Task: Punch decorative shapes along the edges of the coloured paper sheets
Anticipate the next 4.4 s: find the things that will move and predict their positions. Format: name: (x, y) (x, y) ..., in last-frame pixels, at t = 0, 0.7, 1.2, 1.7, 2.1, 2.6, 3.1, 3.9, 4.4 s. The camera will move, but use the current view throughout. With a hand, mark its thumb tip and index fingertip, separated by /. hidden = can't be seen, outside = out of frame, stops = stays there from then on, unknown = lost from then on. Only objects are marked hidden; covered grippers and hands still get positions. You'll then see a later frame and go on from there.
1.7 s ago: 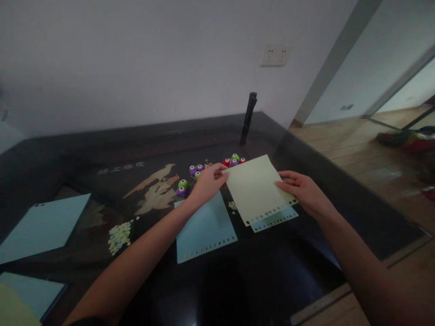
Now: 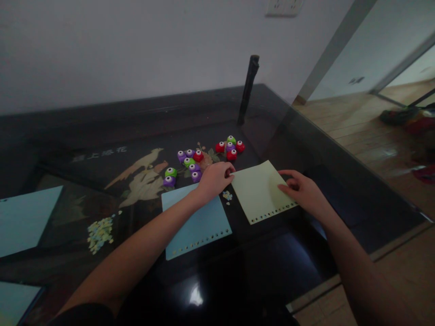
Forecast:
pale yellow paper sheet: (262, 191) (260, 192) (256, 199) stops
light blue paper sheet: (196, 220) (196, 220) (196, 220) (196, 220) (196, 214) (194, 215) (190, 218) (178, 195) (218, 166)
left hand: (231, 176)/(235, 175) (232, 175)/(235, 174) (214, 180)/(218, 181) (170, 200)/(171, 190) (174, 203)/(173, 188) (174, 203)/(171, 191) (165, 197)/(168, 196) (160, 194)/(162, 193) (161, 188)/(166, 180)
right hand: (279, 186)/(277, 175) (280, 185)/(278, 176) (278, 180)/(275, 178) (212, 188)/(210, 177) (209, 193)/(208, 178) (209, 193)/(211, 182) (210, 189)/(212, 189) (203, 197)/(201, 191) (229, 179)/(229, 173)

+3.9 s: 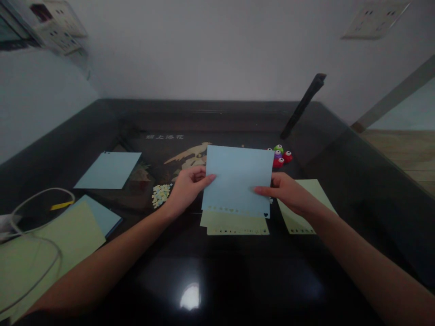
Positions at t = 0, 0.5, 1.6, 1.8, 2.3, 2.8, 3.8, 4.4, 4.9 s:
light blue paper sheet: (238, 180) (277, 165) (319, 171) (322, 169) (332, 164) (332, 165) (330, 167) (321, 173) (321, 171)
purple craft punch: (217, 171) (217, 171) (227, 171) (250, 186) (269, 178) (270, 181) (269, 182) stops
left hand: (216, 177)/(215, 177) (210, 175)/(214, 169) (229, 178)/(229, 171) (256, 191)/(255, 183) (273, 182)/(270, 175) (275, 187)/(271, 182) stops
right hand: (253, 190)/(247, 185) (280, 181)/(279, 177) (312, 192)/(310, 190) (314, 190)/(310, 190) (322, 188)/(323, 189) (321, 188)/(323, 194) (322, 188)/(323, 193) (319, 190)/(322, 195) (319, 190)/(322, 192)

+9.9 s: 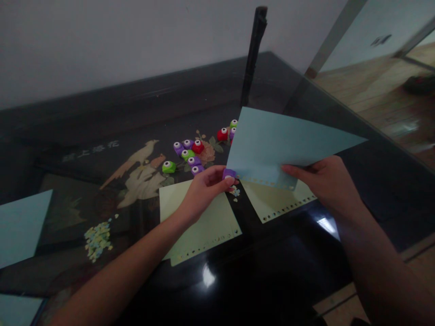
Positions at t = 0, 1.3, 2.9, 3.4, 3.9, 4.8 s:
light blue paper sheet: (280, 147) (281, 146) hidden hidden hidden (294, 137)
left hand: (235, 179)/(233, 173) (234, 179)/(233, 173) (235, 180)/(232, 175) (236, 181)/(233, 176) (238, 184)/(234, 172) (234, 191)/(233, 168)

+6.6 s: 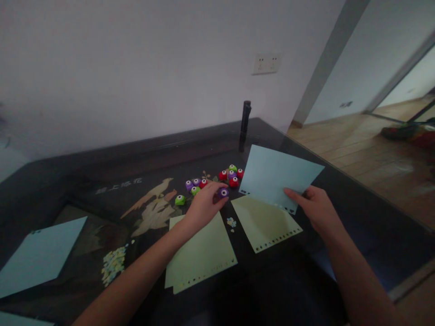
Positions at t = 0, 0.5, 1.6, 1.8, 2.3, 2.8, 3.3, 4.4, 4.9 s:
light blue paper sheet: (277, 177) (287, 177) (253, 197) (251, 199) (256, 209) (258, 216) (259, 217) (259, 218) (261, 220)
purple craft punch: (223, 193) (227, 180) hidden hidden (226, 180) stops
left hand: (226, 199)/(228, 188) (227, 184)/(228, 180) (232, 182)/(235, 174) (231, 184)/(234, 176) (234, 196)/(236, 193) (234, 202)/(237, 199) stops
right hand: (284, 190)/(284, 190) (284, 190)/(283, 192) (271, 204)/(270, 197) (274, 203)/(274, 193) (281, 202)/(280, 196) (281, 208)/(278, 197) (281, 211)/(277, 198) (282, 211)/(279, 195) (279, 209)/(276, 203)

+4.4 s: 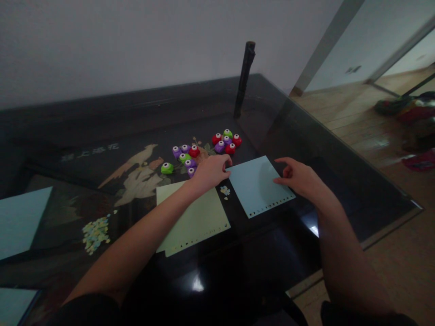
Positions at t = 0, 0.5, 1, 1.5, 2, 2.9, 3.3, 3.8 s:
light blue paper sheet: (260, 186) (261, 188) (241, 206) stops
pale yellow paper sheet: (195, 216) (195, 216) (195, 216) (195, 216) (190, 209) (170, 194) (172, 179) (169, 168)
left hand: (227, 172)/(231, 167) (229, 169)/(231, 170) (178, 180)/(182, 180) (170, 196)/(169, 181) (171, 196)/(170, 184) (149, 173)/(149, 170) (150, 167)/(155, 175) (165, 183)/(161, 192)
right hand: (275, 179)/(275, 164) (273, 177)/(271, 171) (253, 175)/(257, 176) (207, 187)/(207, 176) (205, 189)/(206, 174) (202, 174)/(202, 172) (204, 169)/(204, 168) (205, 156)/(209, 162)

